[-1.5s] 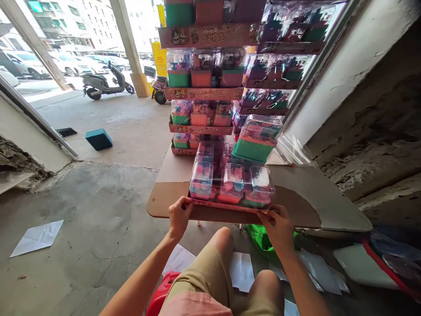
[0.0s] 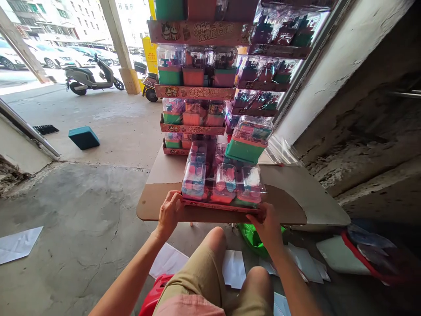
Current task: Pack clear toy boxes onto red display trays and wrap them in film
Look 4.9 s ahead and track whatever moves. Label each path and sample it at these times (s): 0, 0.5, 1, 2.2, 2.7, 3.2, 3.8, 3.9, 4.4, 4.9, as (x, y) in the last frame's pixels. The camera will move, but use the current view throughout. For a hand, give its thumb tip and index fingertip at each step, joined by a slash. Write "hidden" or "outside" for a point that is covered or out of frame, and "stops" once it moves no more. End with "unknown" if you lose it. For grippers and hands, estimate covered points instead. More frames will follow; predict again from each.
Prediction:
red display tray of toy boxes: (222, 181) (221, 181) (221, 181) (210, 192) (222, 193) (233, 200) (219, 194) (218, 192) (223, 195) (227, 186)
clear toy box with green base: (249, 139) (249, 139) (249, 139) (248, 162) (248, 171) (232, 175) (244, 148) (232, 148) (231, 151) (239, 145)
clear plastic wrapping film: (223, 177) (222, 177) (223, 177) (212, 189) (221, 188) (240, 197) (222, 192) (221, 190) (226, 192) (232, 181)
left hand: (185, 201)/(184, 202) (183, 199)/(181, 202) (185, 198)/(182, 201) (199, 221)/(185, 204) unknown
right hand: (248, 210)/(257, 206) (253, 209)/(263, 203) (214, 224)/(212, 209) (252, 218)/(253, 208) (269, 214)/(258, 206) (239, 223)/(287, 209) (239, 153)/(264, 129) (229, 148)/(250, 125) unknown

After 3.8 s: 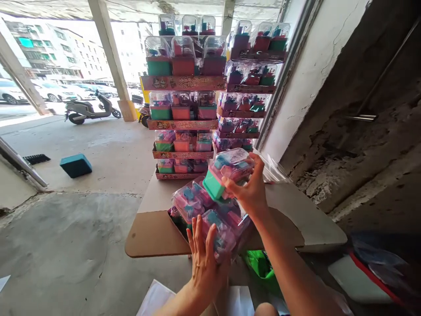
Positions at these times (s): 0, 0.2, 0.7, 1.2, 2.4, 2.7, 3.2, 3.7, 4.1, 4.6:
red display tray of toy boxes: (209, 221) (209, 219) (216, 221) (218, 211) stops
clear toy box with green base: (228, 174) (219, 174) (220, 174) (226, 170) stops
clear plastic wrapping film: (212, 219) (211, 216) (218, 217) (222, 206) (216, 221) (212, 223) (212, 223) (213, 223) (211, 221) (214, 215)
left hand: (219, 248)/(214, 225) (218, 251)/(217, 231) (216, 274)/(183, 241) (167, 202)/(182, 197) (183, 244)/(177, 250) (181, 244)/(175, 253) (181, 246)/(174, 254) (182, 244)/(172, 259) (179, 240)/(171, 255) (180, 243)/(174, 255)
right hand: (223, 179)/(244, 156) (215, 174)/(232, 152) unknown

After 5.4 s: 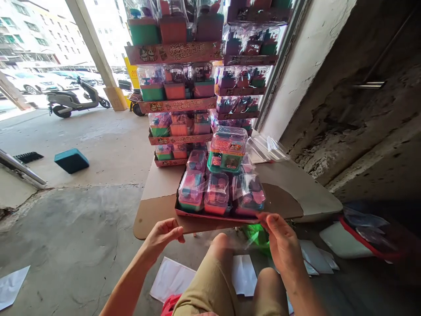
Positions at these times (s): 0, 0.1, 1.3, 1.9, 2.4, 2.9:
left hand: (186, 227)/(180, 239) (187, 226)/(181, 236) (184, 212)/(183, 219) stops
right hand: (268, 216)/(263, 220) (263, 221)/(260, 226) (252, 223)/(252, 226) (252, 223)/(257, 232) (251, 223)/(255, 231) (250, 220)/(254, 229)

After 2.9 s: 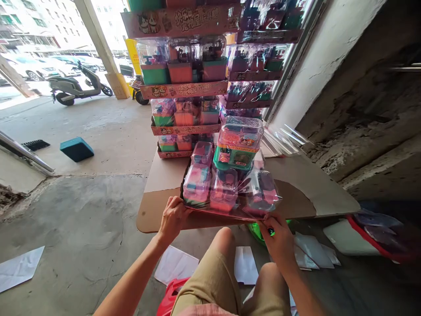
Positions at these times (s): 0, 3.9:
left hand: (190, 206)/(187, 215) (214, 229)/(212, 204)

